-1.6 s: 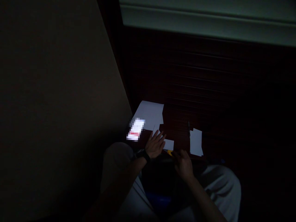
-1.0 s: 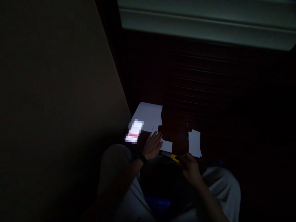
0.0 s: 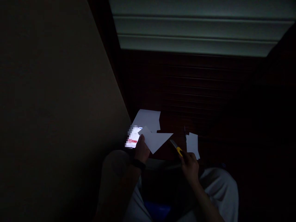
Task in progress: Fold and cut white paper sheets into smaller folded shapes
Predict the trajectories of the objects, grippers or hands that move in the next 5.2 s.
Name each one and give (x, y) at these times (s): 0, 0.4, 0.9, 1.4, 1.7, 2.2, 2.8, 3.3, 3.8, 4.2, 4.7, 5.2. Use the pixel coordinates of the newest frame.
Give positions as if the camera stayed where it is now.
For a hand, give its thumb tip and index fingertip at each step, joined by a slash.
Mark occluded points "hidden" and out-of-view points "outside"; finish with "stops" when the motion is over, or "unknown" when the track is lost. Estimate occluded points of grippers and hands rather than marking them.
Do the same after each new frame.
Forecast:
yellow utility knife: (179, 151) (172, 153) (168, 157) (168, 158) (169, 157) (169, 158) (170, 153) (169, 154) (168, 156) (168, 156) (168, 158) (169, 160)
white paper folded into a triangle: (156, 141) (160, 145) (163, 145) (163, 145) (165, 144) (162, 144) (159, 145) (160, 146) stops
left hand: (143, 135)/(146, 133) (149, 140)/(150, 139) (158, 140)/(160, 139) (155, 140)/(158, 139) (164, 145)/(164, 143) (163, 153)/(165, 153) (161, 150)/(161, 153) (166, 148)/(169, 142) stops
right hand: (182, 156)/(182, 150) (176, 159)/(175, 152) (173, 161)/(171, 154) (172, 162)/(169, 156) (172, 161)/(169, 156) (171, 161)/(170, 156) (176, 157)/(171, 151) (175, 159)/(170, 152) (175, 160)/(170, 154) (175, 161)/(170, 154) (175, 163)/(169, 155) (176, 165)/(170, 158)

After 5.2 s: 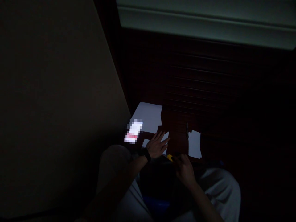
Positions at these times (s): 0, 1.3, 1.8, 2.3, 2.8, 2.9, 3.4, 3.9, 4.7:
yellow utility knife: (170, 158) (168, 157) (167, 159) (164, 159) (166, 162) (181, 150) (196, 136) (194, 136) (196, 150)
white paper folded into a triangle: (162, 144) (162, 145) (162, 145) (162, 145) (162, 145) (162, 145) (161, 145) (162, 140) (151, 130)
left hand: (168, 146)/(171, 138) (159, 146)/(162, 137) (159, 145)/(162, 137) unknown
right hand: (178, 164)/(172, 156) (175, 165)/(170, 157) (174, 168)/(169, 158) (172, 168)/(167, 158) (174, 168)/(170, 160) (185, 158)/(185, 149) (195, 139)/(198, 139) (188, 139)/(189, 136) (194, 136)/(193, 137)

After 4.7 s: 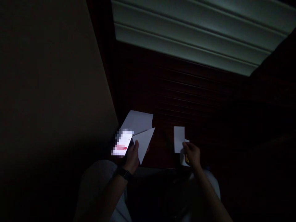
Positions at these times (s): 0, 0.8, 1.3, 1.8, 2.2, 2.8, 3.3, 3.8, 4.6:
yellow utility knife: (187, 158) (185, 152) (185, 152) (183, 146) stops
white paper folded into a triangle: (143, 141) (147, 145) stops
small white rectangular paper piece: (179, 139) (190, 147) (188, 146) (187, 142) stops
right hand: (184, 145)/(184, 145) (195, 149)/(194, 147) (193, 149)/(192, 147) (182, 148)/(188, 148) (181, 148)/(186, 149) (182, 149)/(186, 149) (182, 148)/(187, 148) (182, 148)/(187, 149) (184, 150)/(186, 152)

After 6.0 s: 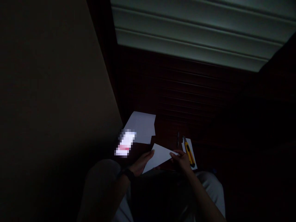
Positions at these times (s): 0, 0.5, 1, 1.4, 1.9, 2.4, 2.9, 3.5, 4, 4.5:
white paper folded into a triangle: (159, 156) (164, 148) (166, 146) (163, 151) (157, 147) (163, 146) (164, 152) (164, 153) (159, 150) (160, 151)
left hand: (155, 153)/(160, 153) (155, 157)/(156, 158) (151, 152)/(150, 156) (146, 146)/(147, 148) (152, 152)/(155, 153) (153, 156)/(158, 149) (159, 166)/(160, 151) (159, 164)/(159, 150) (153, 151)/(155, 152) (156, 158)/(157, 154)
right hand: (173, 153)/(173, 151) (181, 149)/(178, 147) (184, 149)/(180, 146) (181, 149)/(178, 146) (177, 142)/(174, 139) (176, 147)/(174, 141) (170, 156)/(174, 146) (169, 157)/(171, 150) (169, 156)/(168, 155) (172, 156)/(172, 153)

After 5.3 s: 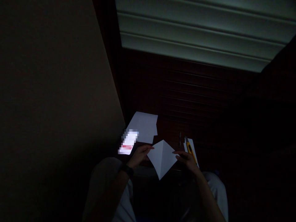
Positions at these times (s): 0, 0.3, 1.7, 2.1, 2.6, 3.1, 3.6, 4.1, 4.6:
white paper folded into a triangle: (162, 158) (162, 158) (172, 151) (170, 157) (166, 158) stops
left hand: (151, 148)/(153, 148) (150, 149)/(153, 147) (163, 162)/(163, 164) (160, 156)/(160, 150) (161, 157)/(159, 157) (160, 156)/(160, 153) stops
right hand: (179, 156)/(176, 153) (178, 162)/(175, 155) (176, 154)/(175, 150) (170, 158)/(170, 152) (166, 159)/(168, 152) (166, 160)/(167, 153) (167, 158)/(170, 152) stops

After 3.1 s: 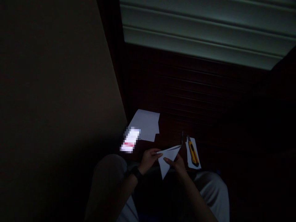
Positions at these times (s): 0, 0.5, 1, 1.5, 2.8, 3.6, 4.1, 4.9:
right hand: (167, 159)/(169, 152) (169, 157)/(171, 151) (169, 158)/(172, 151) (169, 158)/(172, 151) (169, 158)/(171, 152) (169, 158)/(171, 151) (169, 158)/(171, 151) (172, 150)/(173, 144)

